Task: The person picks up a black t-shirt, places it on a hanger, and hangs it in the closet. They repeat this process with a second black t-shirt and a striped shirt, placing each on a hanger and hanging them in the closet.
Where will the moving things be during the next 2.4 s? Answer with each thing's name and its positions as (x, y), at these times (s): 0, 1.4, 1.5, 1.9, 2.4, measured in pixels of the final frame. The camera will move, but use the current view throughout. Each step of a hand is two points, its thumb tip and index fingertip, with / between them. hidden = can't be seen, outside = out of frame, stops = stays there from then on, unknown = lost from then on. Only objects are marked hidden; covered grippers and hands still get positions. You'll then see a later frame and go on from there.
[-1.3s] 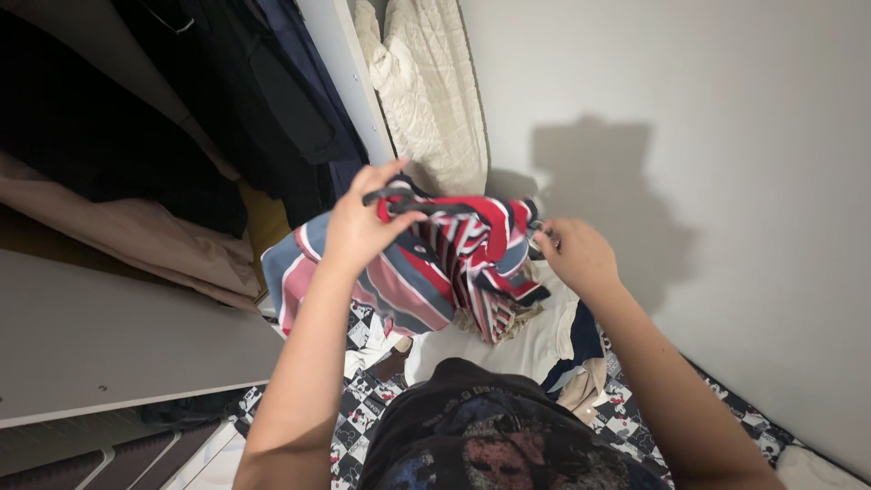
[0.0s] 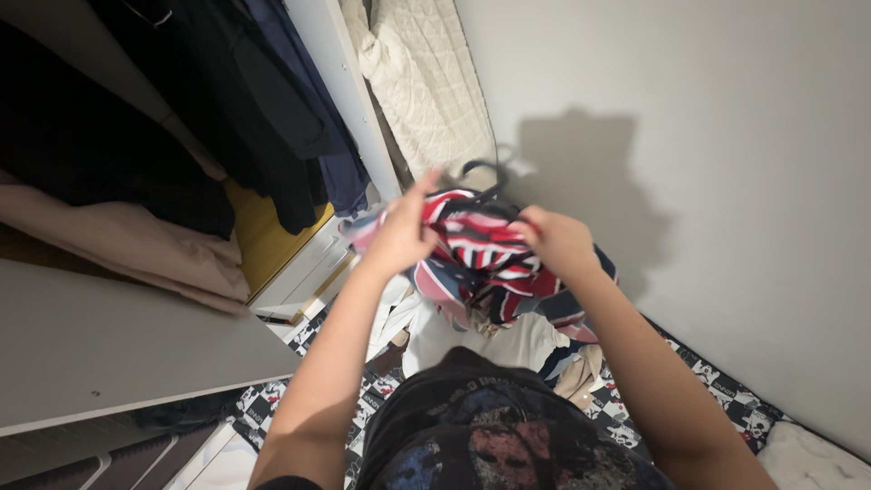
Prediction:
striped shirt: (483, 259) (501, 241) (503, 249) (509, 258) (584, 231)
black plastic hanger: (487, 203) (548, 195) (552, 200) (553, 205) (682, 172)
left hand: (427, 229)/(432, 174) (489, 301)/(495, 295) (491, 290)/(492, 286) (494, 228)/(490, 219) (465, 256)/(460, 241)
right hand: (509, 228)/(519, 219) (557, 219)/(556, 197) (557, 221)/(554, 196) (550, 210)/(550, 198) (680, 181)/(688, 170)

